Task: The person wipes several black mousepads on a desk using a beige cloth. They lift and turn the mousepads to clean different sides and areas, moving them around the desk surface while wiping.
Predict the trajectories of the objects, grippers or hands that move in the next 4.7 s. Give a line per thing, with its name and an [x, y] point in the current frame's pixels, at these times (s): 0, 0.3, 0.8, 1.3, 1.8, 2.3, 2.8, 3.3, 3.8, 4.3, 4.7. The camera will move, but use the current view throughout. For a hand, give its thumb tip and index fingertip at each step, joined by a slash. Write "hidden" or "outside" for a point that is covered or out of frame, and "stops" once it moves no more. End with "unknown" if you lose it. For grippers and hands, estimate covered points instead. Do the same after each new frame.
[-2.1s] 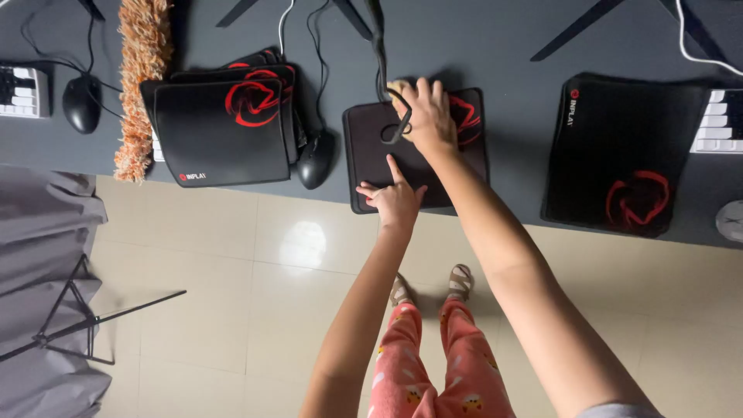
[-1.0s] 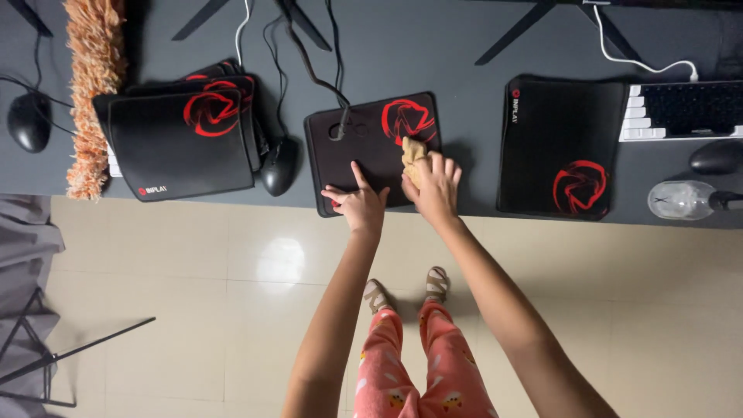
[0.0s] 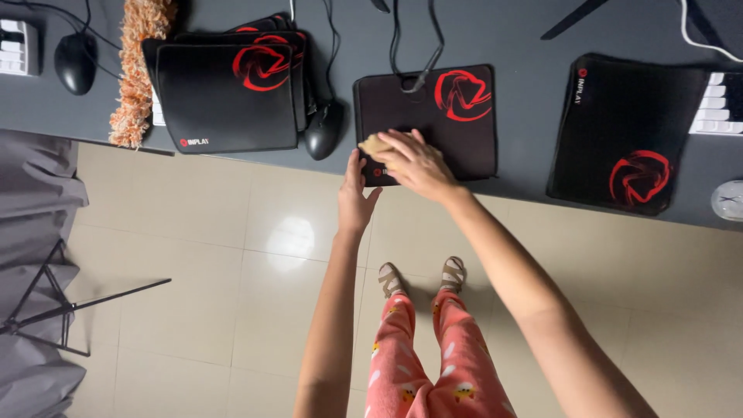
beige cloth: [381, 149] [384, 142] [406, 160] [383, 157] [458, 146] [415, 143] [406, 80] [434, 103] [459, 90] [571, 155] [608, 199]
purplish-black mousepad with red logo: [425, 125] [423, 129] [423, 129] [419, 126] [429, 128] [423, 123] [430, 120] [429, 127] [433, 133] [525, 123] [604, 139]
left hand: [381, 189]/[353, 148] [376, 182]/[361, 147] [373, 185]/[359, 171] [340, 162]/[352, 166] [392, 170]/[371, 146] [390, 163]/[369, 134] [400, 167]/[368, 135] [393, 177]/[364, 147] [437, 186]/[411, 180] [482, 168]/[460, 157] [531, 168]/[521, 142]
right hand: [387, 174]/[376, 154] [391, 169]/[382, 148] [370, 169]/[377, 165] [358, 170]/[361, 164] [465, 157]/[459, 133] [425, 155]/[417, 131] [409, 89]/[412, 70] [442, 119]/[439, 97] [467, 107]/[469, 77] [572, 133]/[589, 115] [632, 178]/[648, 176]

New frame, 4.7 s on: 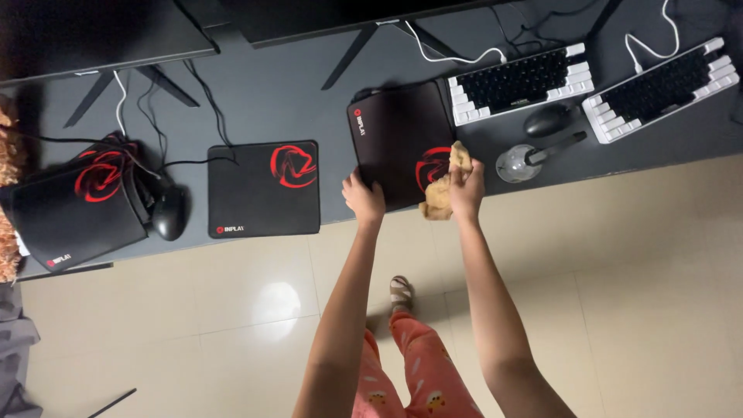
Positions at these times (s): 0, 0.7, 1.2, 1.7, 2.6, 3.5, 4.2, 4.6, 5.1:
beige cloth: [445, 188] [444, 188] [381, 177] [290, 181] [237, 196] [263, 192] [246, 217] [223, 207] [290, 190]
black mousepad with red logo: [264, 189] [264, 189] [264, 189] [275, 187] [286, 190] [290, 182] [286, 183] stops
left hand: [374, 184]/[356, 166] [369, 174]/[358, 153] [350, 188]/[351, 175] [264, 232]/[228, 219] [284, 234]/[245, 222] [243, 242]/[217, 226] [241, 240]/[223, 226] [235, 239]/[222, 225] [271, 224]/[243, 204]
right hand: [452, 165]/[466, 158] [449, 163]/[464, 150] [385, 177]/[381, 158] [256, 217]/[271, 211] [229, 225]/[227, 214] [240, 199]/[241, 191] [227, 210]/[231, 205] [231, 230]/[226, 213] [297, 205]/[282, 187]

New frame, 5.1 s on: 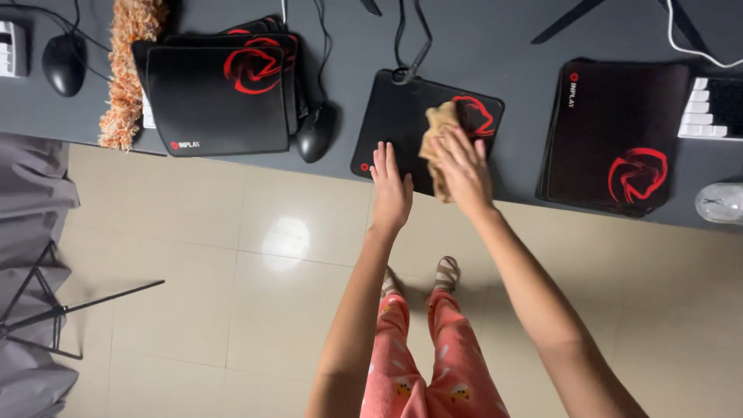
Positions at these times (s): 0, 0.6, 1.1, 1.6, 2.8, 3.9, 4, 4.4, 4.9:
beige cloth: [440, 145] [416, 112] [465, 104] [460, 157] [441, 104] [475, 116] [455, 115] [411, 103] [475, 126]
left hand: [407, 175]/[387, 143] [427, 158]/[394, 136] [447, 175]/[418, 130] [445, 185]/[422, 131] [450, 190]/[413, 131] [448, 191]/[418, 132] [448, 189]/[417, 128] [450, 191]/[409, 128] [421, 200]/[402, 179]
right hand: [440, 164]/[435, 139] [403, 153]/[408, 121] [464, 118]/[475, 82] [464, 181]/[462, 153] [426, 108]/[429, 83] [464, 122]/[466, 98] [443, 121]/[442, 96] [402, 121]/[400, 93] [458, 135]/[470, 105]

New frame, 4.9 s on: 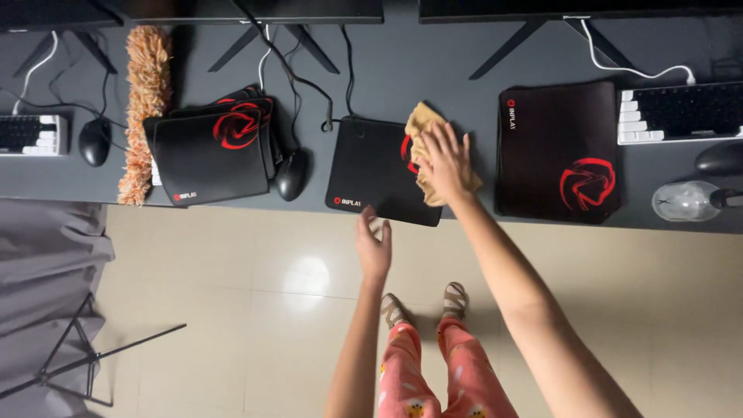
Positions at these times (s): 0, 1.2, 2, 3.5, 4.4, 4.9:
beige cloth: [432, 149] [551, 202] [556, 208] [620, 254] [634, 247] [588, 223]
black mousepad with red logo: [388, 171] [527, 147] [540, 157] stops
clear spray bottle with black nozzle: [694, 201] [694, 201] [694, 201] [621, 356] [640, 365] [649, 234]
left hand: [390, 220]/[370, 202] [476, 192]/[475, 175] [557, 204]/[542, 190] [637, 239]/[657, 221] [665, 256]/[645, 220] [614, 197]/[600, 193]
right hand: [418, 158]/[424, 132] [558, 188]/[587, 172] [605, 218]/[629, 208] [606, 321]/[611, 308] [621, 323]/[622, 318] [616, 218]/[668, 207]

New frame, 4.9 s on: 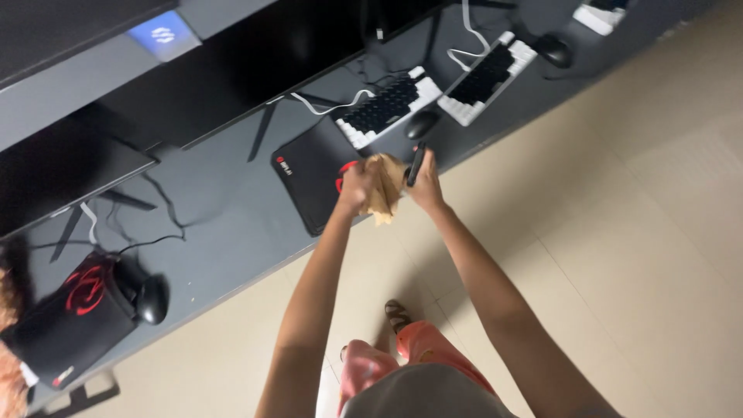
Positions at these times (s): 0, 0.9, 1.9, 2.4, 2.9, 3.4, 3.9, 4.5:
beige cloth: [383, 188] [371, 207] [134, 326] [166, 304] [161, 301] [154, 292] [173, 293] [158, 300]
stack of black mousepads: [72, 322] [72, 322] [72, 322] [109, 318] [95, 323] [90, 320] [117, 320] [94, 330]
clear spray bottle with black nozzle: [418, 170] [414, 148] stops
left hand: [377, 162]/[377, 164] [361, 192]/[365, 194] [134, 364]/[136, 361] [149, 346]/[119, 359] [122, 349]/[98, 358] [124, 345]/[108, 353] [142, 348]/[131, 360] [110, 355]/[102, 359]
right hand: [405, 172]/[420, 145] [386, 204]/[388, 197] [124, 317]/[133, 303] [156, 286]/[164, 272] [150, 279]/[162, 270] [141, 272]/[153, 262] [153, 273]/[162, 267] [144, 280]/[152, 269]

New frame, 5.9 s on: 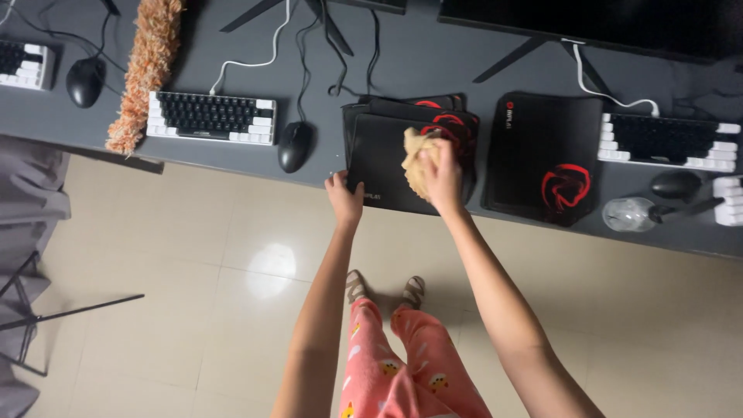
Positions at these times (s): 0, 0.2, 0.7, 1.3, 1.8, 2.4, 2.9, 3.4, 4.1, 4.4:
beige cloth: [420, 160] [390, 165] [382, 149] [375, 113] [369, 126] [447, 144] [458, 173] [468, 127] [435, 152] [450, 128]
stack of black mousepads: [409, 153] [410, 154] [418, 155] [419, 151] [419, 155] [421, 157] [423, 156] [418, 146] [424, 146] [430, 143]
left hand: [361, 184]/[344, 172] [354, 185]/[346, 170] [361, 188]/[350, 180] [360, 185]/[356, 174] [351, 169]/[356, 165] [417, 190]/[404, 154] [431, 186]/[426, 154] [423, 170]/[423, 146] [401, 153]/[402, 140] [408, 181]/[404, 154]
right hand: [421, 155]/[429, 147] [365, 184]/[362, 171] [362, 169]/[352, 148] [376, 112]/[376, 102] [372, 150]/[360, 132] [442, 154]/[446, 129] [442, 199]/[454, 177] [458, 145]/[466, 119] [427, 180]/[429, 157] [446, 138]/[451, 110]

